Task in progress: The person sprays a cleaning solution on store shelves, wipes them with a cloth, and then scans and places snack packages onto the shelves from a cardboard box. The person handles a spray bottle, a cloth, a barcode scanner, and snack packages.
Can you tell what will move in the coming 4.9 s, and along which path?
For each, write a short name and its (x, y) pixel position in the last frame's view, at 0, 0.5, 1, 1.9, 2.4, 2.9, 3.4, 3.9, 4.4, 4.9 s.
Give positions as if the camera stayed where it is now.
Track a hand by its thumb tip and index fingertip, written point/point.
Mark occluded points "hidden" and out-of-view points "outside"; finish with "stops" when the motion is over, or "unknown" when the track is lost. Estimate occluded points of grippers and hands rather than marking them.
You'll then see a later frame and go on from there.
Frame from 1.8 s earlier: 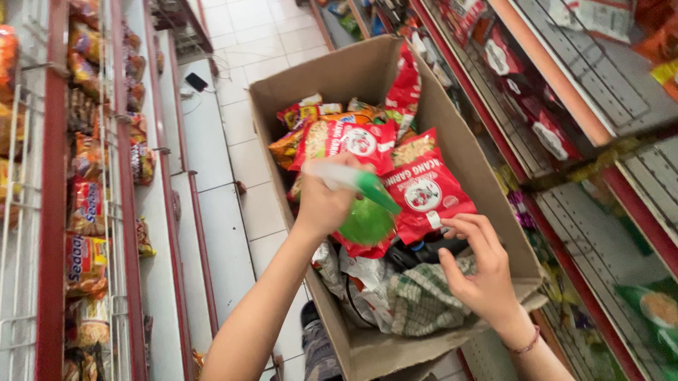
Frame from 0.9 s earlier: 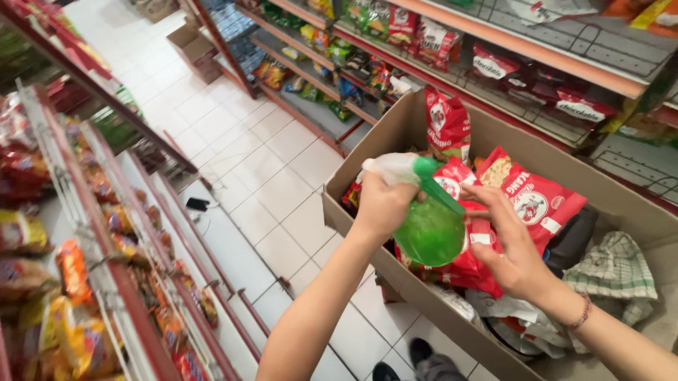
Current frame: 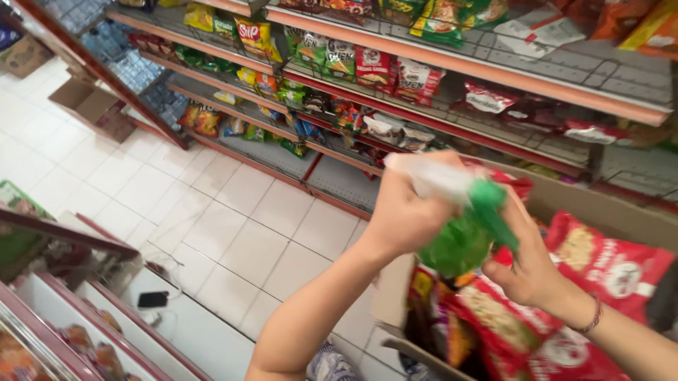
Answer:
green spray bottle: (453, 224) (255, 119) (235, 33) outside outside outside outside outside (554, 37) (476, 32)
left hand: (460, 190)/(466, 193) (244, 76)/(244, 80) outside outside outside outside outside outside (666, 1)/outside outside
right hand: (482, 263)/(487, 196) (247, 178)/(281, 107) (266, 103)/(265, 52) outside outside outside outside outside (512, 21)/(585, 55) (435, 31)/(504, 52)

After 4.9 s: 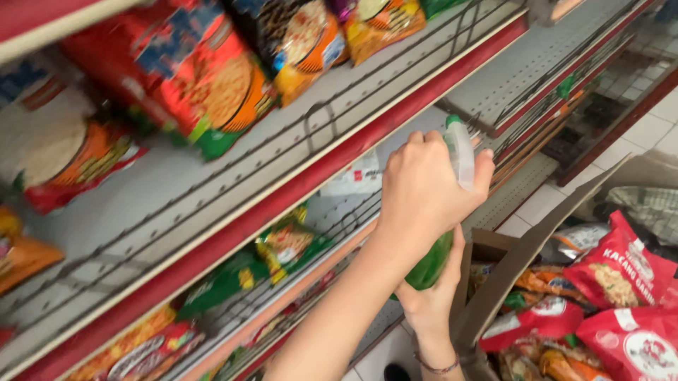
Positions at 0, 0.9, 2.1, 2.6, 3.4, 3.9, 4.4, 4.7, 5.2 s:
green spray bottle: (434, 238) outside outside outside (412, 259) (424, 244) (411, 308) (429, 379) outside
left hand: (485, 155)/(441, 157) outside outside (314, 332)/(307, 323) (422, 226)/(417, 222) (436, 210)/(430, 209) (418, 276)/(414, 258) (435, 346)/(429, 306) outside/(660, 356)
right hand: (386, 268)/(449, 216) outside outside outside/(335, 352) (390, 295)/(421, 257) (393, 277)/(431, 245) (371, 336)/(412, 300) (367, 370)/(425, 355) outside

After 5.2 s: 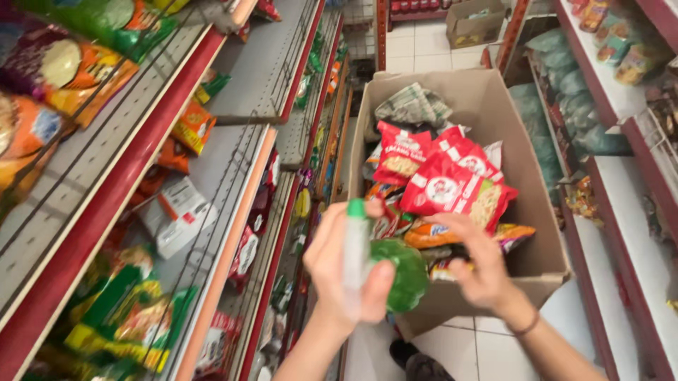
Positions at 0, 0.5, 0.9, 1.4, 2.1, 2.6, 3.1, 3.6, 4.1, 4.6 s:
green spray bottle: (387, 270) (422, 161) (395, 147) (383, 168) (379, 168) (376, 156) (360, 184) (331, 239) hidden hidden
olive-brown cleaning cloth: hidden hidden hidden hidden (370, 134) (389, 81) (348, 187) (258, 342) outside hidden
left hand: (389, 258)/(372, 210) (437, 128)/(424, 136) (407, 114)/(397, 125) (408, 154)/(395, 151) (401, 150)/(391, 150) (395, 153)/(371, 118) (352, 215)/(304, 158) (241, 369)/(143, 358) outside unknown
right hand: (442, 260)/(436, 216) (442, 132)/(438, 117) (422, 131)/(431, 128) (370, 130)/(362, 127) (374, 137)/(380, 132) (412, 77)/(407, 72) (371, 144)/(352, 142) (303, 328)/(270, 305) outside outside

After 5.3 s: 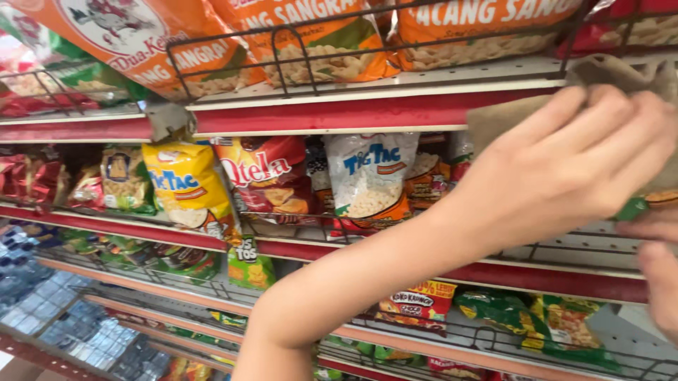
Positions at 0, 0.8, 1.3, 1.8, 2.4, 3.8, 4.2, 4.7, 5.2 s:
olive-brown cleaning cloth: (572, 116) (260, 121) (447, 123) outside outside outside (578, 138) (288, 129) (195, 68)
left hand: (619, 142)/(643, 105) (275, 144)/(272, 103) (464, 162)/(492, 103) outside outside outside (592, 172)/(653, 118) (306, 149)/(323, 104) (184, 111)/(174, 37)
right hand: (645, 239)/(627, 232) (538, 173)/(533, 159) (599, 192)/(594, 177) outside outside outside (632, 200)/(663, 167) (440, 179)/(446, 153) (450, 139)/(451, 112)

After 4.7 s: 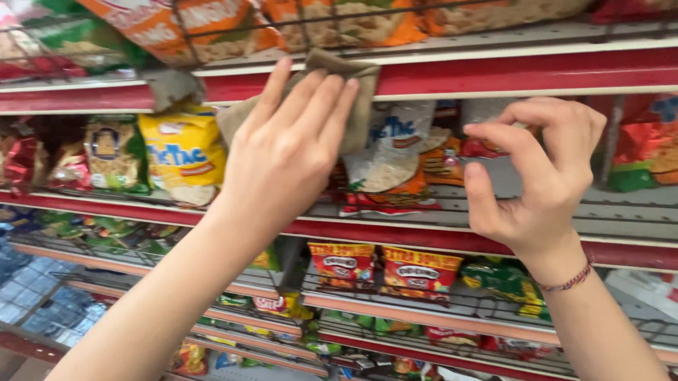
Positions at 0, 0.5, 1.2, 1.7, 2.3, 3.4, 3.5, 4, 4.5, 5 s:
olive-brown cleaning cloth: (307, 106) (205, 35) (303, 44) (348, 50) (393, 113) outside outside outside outside outside
left hand: (327, 128)/(346, 78) (193, 86)/outside (312, 82)/(304, 9) (381, 97)/(393, 20) (414, 145)/(442, 95) outside outside outside outside outside
right hand: (470, 159)/(478, 132) (484, 117)/(485, 87) (407, 88)/(444, 3) (408, 92)/(445, 8) (460, 124)/(492, 26) outside outside outside outside outside

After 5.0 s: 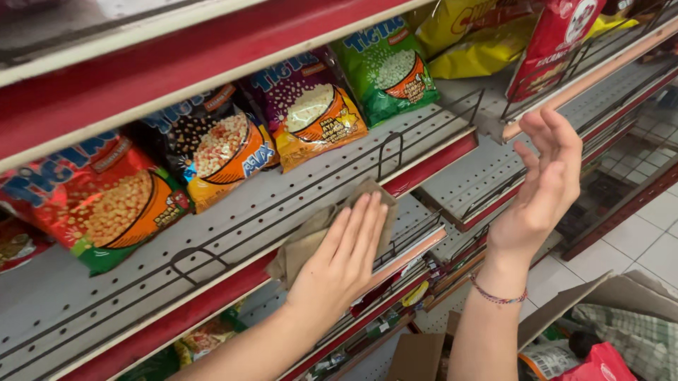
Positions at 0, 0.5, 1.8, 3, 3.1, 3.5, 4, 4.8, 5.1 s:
olive-brown cleaning cloth: (334, 235) (415, 187) outside outside outside outside outside outside (86, 365)
left hand: (363, 255)/(378, 201) (455, 196)/(457, 155) outside outside outside outside outside outside/(6, 330) (149, 348)/(129, 290)
right hand: (563, 160)/(544, 118) (555, 158)/(532, 121) outside outside outside outside outside outside/(155, 313) (206, 340)/(256, 244)

